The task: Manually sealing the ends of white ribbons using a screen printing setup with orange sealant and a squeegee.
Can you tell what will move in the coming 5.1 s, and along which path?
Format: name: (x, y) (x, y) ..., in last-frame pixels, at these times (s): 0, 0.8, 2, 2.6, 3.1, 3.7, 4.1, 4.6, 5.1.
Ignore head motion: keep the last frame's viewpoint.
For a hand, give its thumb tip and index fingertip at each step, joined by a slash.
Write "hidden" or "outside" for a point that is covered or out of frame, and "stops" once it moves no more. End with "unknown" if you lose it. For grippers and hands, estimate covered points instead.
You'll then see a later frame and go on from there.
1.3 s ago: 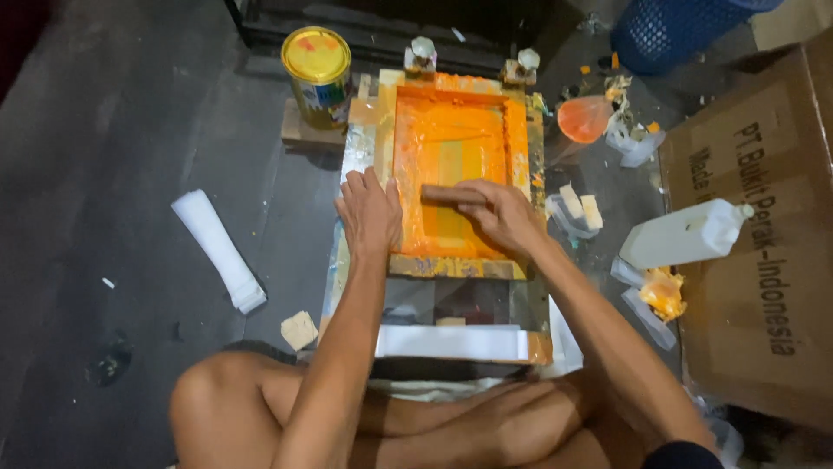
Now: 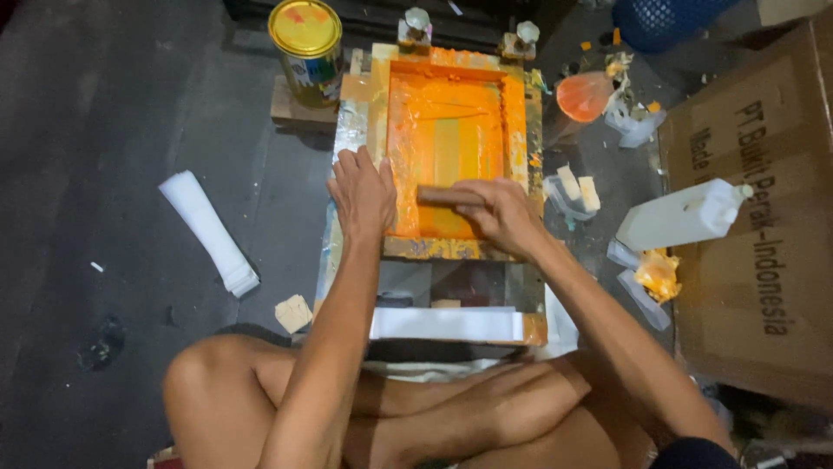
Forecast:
wooden squeegee: (449, 197) (457, 126) (461, 149) (453, 220) (457, 224) (449, 171) (454, 236) (456, 159) (452, 189)
right hand: (460, 205)/(444, 192) (465, 138)/(456, 119) (467, 162)/(459, 140) (465, 227)/(453, 215) (468, 235)/(453, 221) (467, 181)/(449, 163) (465, 244)/(449, 230) (470, 172)/(455, 152) (466, 197)/(446, 181)

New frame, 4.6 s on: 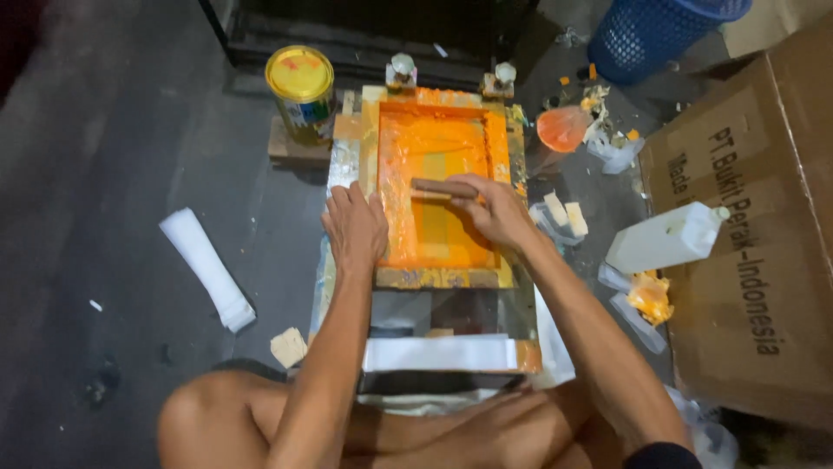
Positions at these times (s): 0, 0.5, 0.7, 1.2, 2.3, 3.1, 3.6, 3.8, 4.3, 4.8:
wooden squeegee: (444, 189) (441, 218) (445, 260) (445, 230) (451, 265) (441, 194) (450, 263) (450, 259) (438, 163) (449, 265)
right hand: (458, 201)/(442, 183) (455, 224)/(435, 210) (459, 265)/(444, 255) (460, 241)/(445, 228) (464, 271)/(451, 260) (453, 203)/(444, 187) (461, 272)/(451, 258) (460, 268)/(448, 255) (450, 172)/(440, 158) (463, 272)/(451, 257)

